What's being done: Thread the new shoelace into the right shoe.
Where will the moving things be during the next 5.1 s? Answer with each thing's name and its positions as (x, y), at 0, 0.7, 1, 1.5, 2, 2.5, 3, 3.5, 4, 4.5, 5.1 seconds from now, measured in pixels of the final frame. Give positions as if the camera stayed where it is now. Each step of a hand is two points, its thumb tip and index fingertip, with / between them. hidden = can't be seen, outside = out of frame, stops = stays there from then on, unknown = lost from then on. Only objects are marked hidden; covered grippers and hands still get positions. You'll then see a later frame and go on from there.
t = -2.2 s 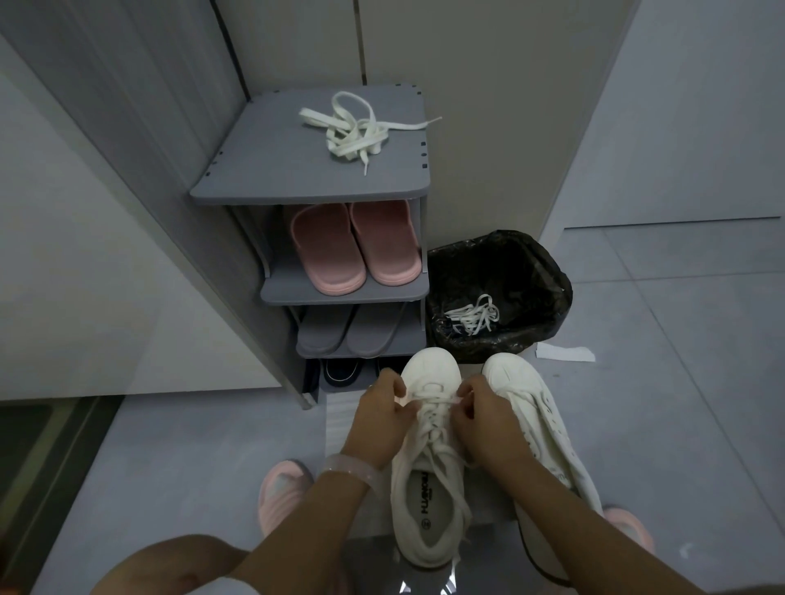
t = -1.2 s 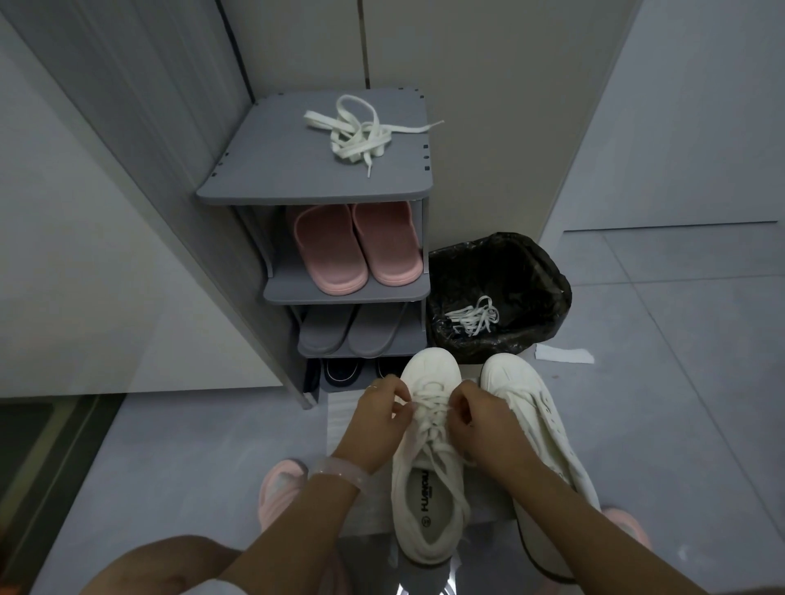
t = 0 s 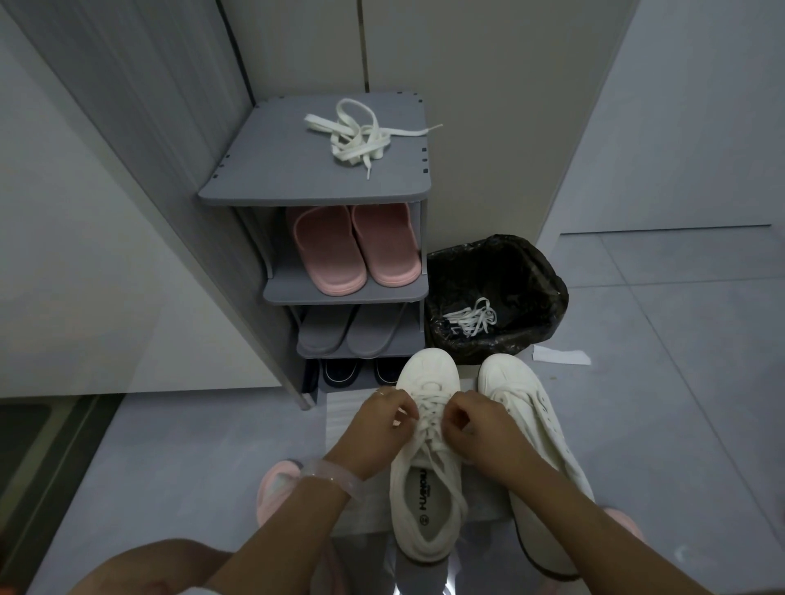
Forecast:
left hand: (412, 414)/(418, 415) (420, 414)/(421, 407) (419, 412)/(420, 409) (412, 417)/(410, 418) (420, 422)/(422, 424) (421, 417)/(418, 415) (418, 442)/(424, 432) (395, 448)/(395, 445) (404, 493)/(397, 501) (401, 457)/(396, 446) (411, 431)/(428, 431)
right hand: (443, 421)/(442, 422) (438, 422)/(440, 417) (435, 422)/(441, 420) (444, 423)/(450, 422) (432, 436)/(436, 432) (447, 426)/(454, 426) (429, 463)/(438, 438) (459, 451)/(462, 437) (437, 475)/(451, 467) (421, 471)/(432, 493) (433, 486)/(424, 466)

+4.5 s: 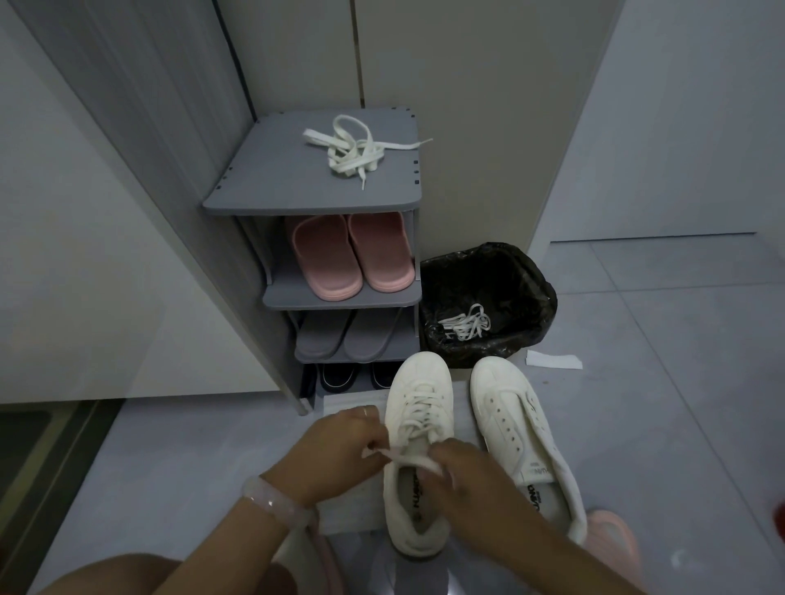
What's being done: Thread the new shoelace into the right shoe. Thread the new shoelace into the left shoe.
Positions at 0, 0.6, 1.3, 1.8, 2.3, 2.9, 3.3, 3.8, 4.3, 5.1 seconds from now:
white sneaker: (418, 454) (419, 456) (420, 456) (386, 449) (355, 453) stops
white sneaker: (525, 451) (525, 451) (524, 461) (486, 458) (462, 453) stops
flat white shoelace: (355, 150) (355, 150) (355, 150) (355, 150) (355, 150) (340, 153) (392, 318) (412, 401) (429, 348) (444, 376)
left hand: (393, 453)/(389, 445) (403, 429)/(419, 428) (400, 435)/(389, 422) (361, 439)/(351, 430) (344, 435)/(346, 408) (336, 306)/(362, 288) (351, 299)/(390, 297) (361, 301)/(378, 318) (188, 249)/(204, 241) (366, 326)/(366, 346)
right hand: (412, 465)/(423, 487) (424, 482)/(416, 463) (547, 484)/(550, 438) (509, 459)/(510, 437) (470, 391)/(465, 375) (352, 171)/(346, 159) (404, 354)/(390, 359) (490, 386)/(471, 366) (586, 318)/(577, 315) (527, 332)/(526, 342)

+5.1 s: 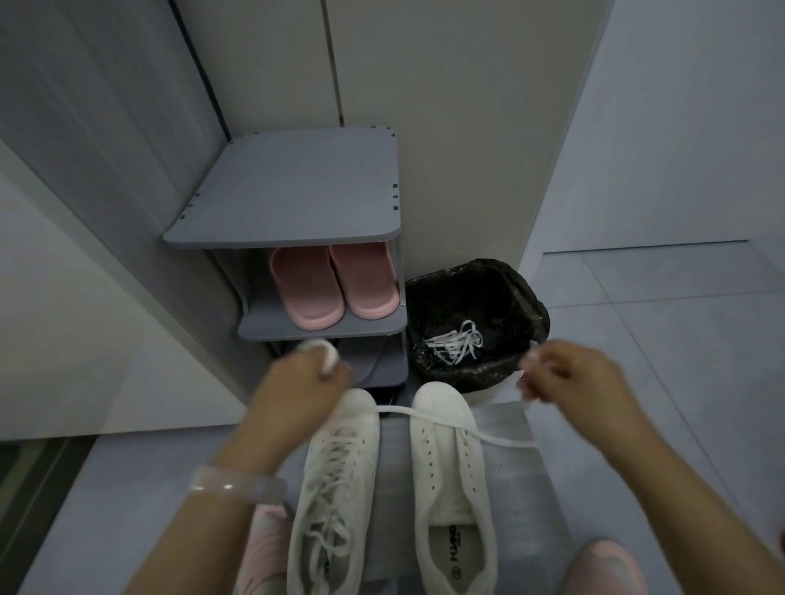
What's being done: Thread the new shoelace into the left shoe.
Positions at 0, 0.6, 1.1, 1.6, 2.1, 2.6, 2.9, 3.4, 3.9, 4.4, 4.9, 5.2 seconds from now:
white sneaker: (453, 491) (453, 487) (452, 499) (452, 506) (453, 506) (453, 505) (453, 508) (441, 510) stops
flat white shoelace: (429, 418) (392, 407) (392, 411) (449, 436) (402, 413) (404, 413) (411, 414) (424, 418) (395, 407) (388, 396) (399, 399) (401, 399)
left hand: (344, 364)/(344, 386) (458, 424)/(446, 429) (449, 432)/(449, 435) (435, 414)/(435, 422) (449, 440)/(461, 441) (448, 436)/(453, 443) (449, 441)/(451, 458) (411, 403)/(424, 415) (331, 359)/(348, 359) (434, 410)/(438, 406) (379, 432)/(384, 434) (387, 433)/(392, 437)
right hand: (518, 367)/(516, 380) (483, 431)/(481, 442) (482, 434)/(480, 447) (481, 434)/(480, 430) (473, 437)/(466, 425) (458, 442)/(465, 452) (446, 459)/(452, 410) (435, 428)/(431, 443) (424, 411)/(408, 431) (418, 415)/(411, 378) (428, 430)/(416, 426) (428, 447)/(408, 431)

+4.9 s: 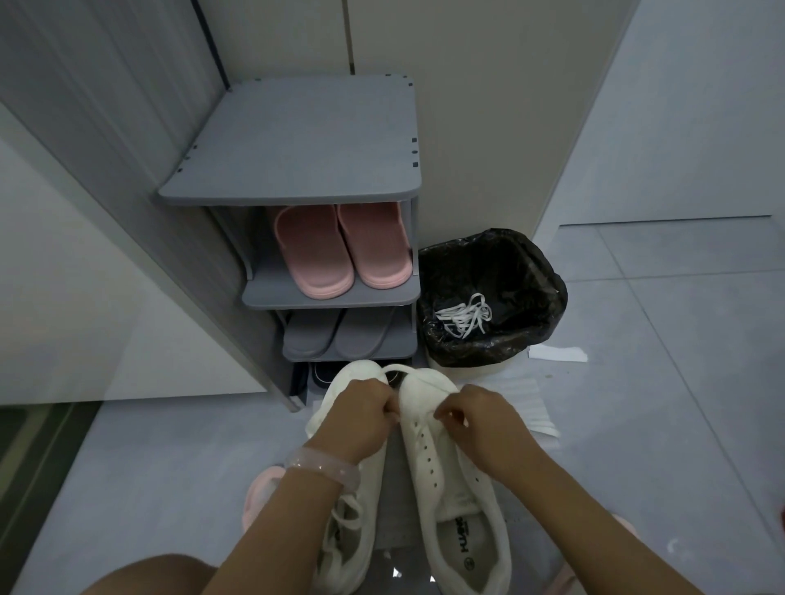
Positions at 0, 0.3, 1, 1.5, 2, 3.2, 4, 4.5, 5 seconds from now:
flat white shoelace: (411, 372) (412, 372) (413, 372) (416, 374) (415, 374) (439, 389) (437, 392) (441, 390) (444, 384)
left hand: (391, 404)/(396, 407) (399, 406)/(403, 410) (404, 414)/(405, 423) (405, 410)/(408, 422) (436, 427)/(419, 442) (412, 377)/(431, 389) (443, 394)/(457, 410) (452, 388)/(451, 415) (463, 420)/(461, 409)
right hand: (443, 403)/(429, 400) (441, 421)/(420, 404) (443, 419)/(420, 403) (424, 426)/(419, 405) (435, 420)/(422, 411) (467, 436)/(427, 422) (441, 402)/(445, 417) (444, 389)/(430, 383) (456, 374)/(439, 383)

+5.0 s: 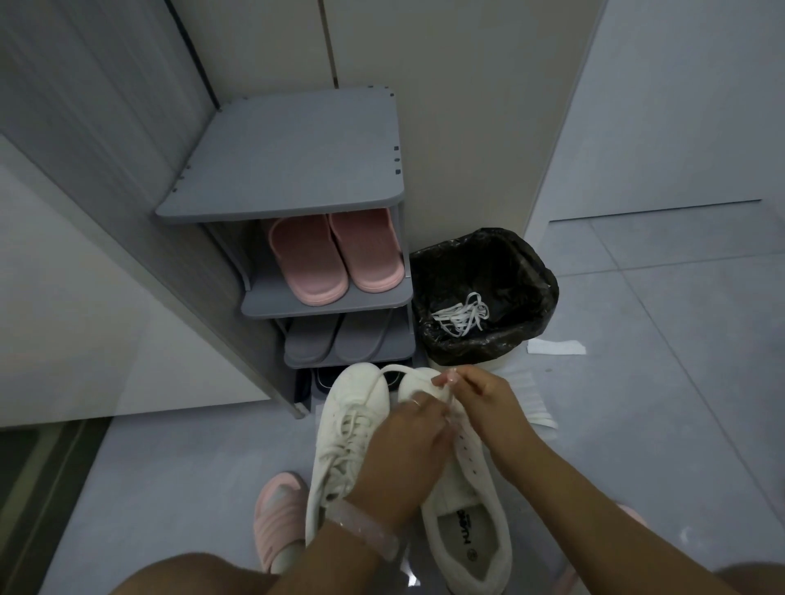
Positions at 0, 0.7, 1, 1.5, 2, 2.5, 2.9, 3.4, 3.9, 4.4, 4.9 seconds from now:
white sneaker: (459, 481) (458, 488) (462, 498) (458, 495) (461, 490) (461, 487) (463, 486) (461, 483) (472, 483) stops
flat white shoelace: (439, 382) (628, 324) (576, 461) (626, 347) (457, 411) (447, 408) (485, 375) (519, 504) (521, 493) (518, 472) (518, 475)
left hand: (457, 414)/(457, 405) (465, 476)/(469, 436) (453, 429)/(446, 415) (459, 443)/(455, 451) (451, 404)/(458, 390) (464, 488)/(468, 459) (464, 477)/(474, 428) (433, 420)/(439, 394) (467, 424)/(467, 427) (473, 419)/(470, 433) (464, 419)/(466, 436)

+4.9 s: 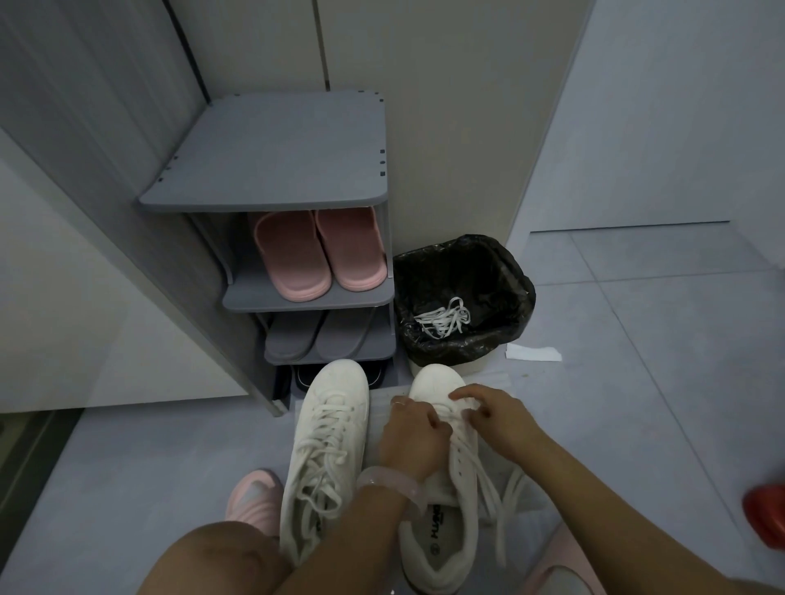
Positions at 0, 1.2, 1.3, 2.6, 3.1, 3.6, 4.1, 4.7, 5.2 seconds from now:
white sneaker: (442, 478) (443, 478) (442, 479) (445, 486) (459, 475) stops
flat white shoelace: (487, 472) (485, 463) (484, 464) (449, 432) (464, 420) (483, 372) (445, 346) (427, 305) (432, 401)
left hand: (438, 417)/(439, 433) (451, 414)/(446, 426) (452, 415)/(446, 426) (441, 436)/(430, 398) (446, 443)/(433, 392) (441, 356)/(444, 386) (428, 336)/(452, 355) (221, 272)/(227, 299) (223, 274)/(238, 265)
right hand: (468, 407)/(450, 391) (457, 404)/(457, 413) (466, 402)/(456, 407) (453, 443)/(472, 456) (453, 388)/(448, 403) (502, 327)/(491, 316) (425, 402)/(435, 386) (521, 306)/(506, 318) (620, 263)/(587, 273)

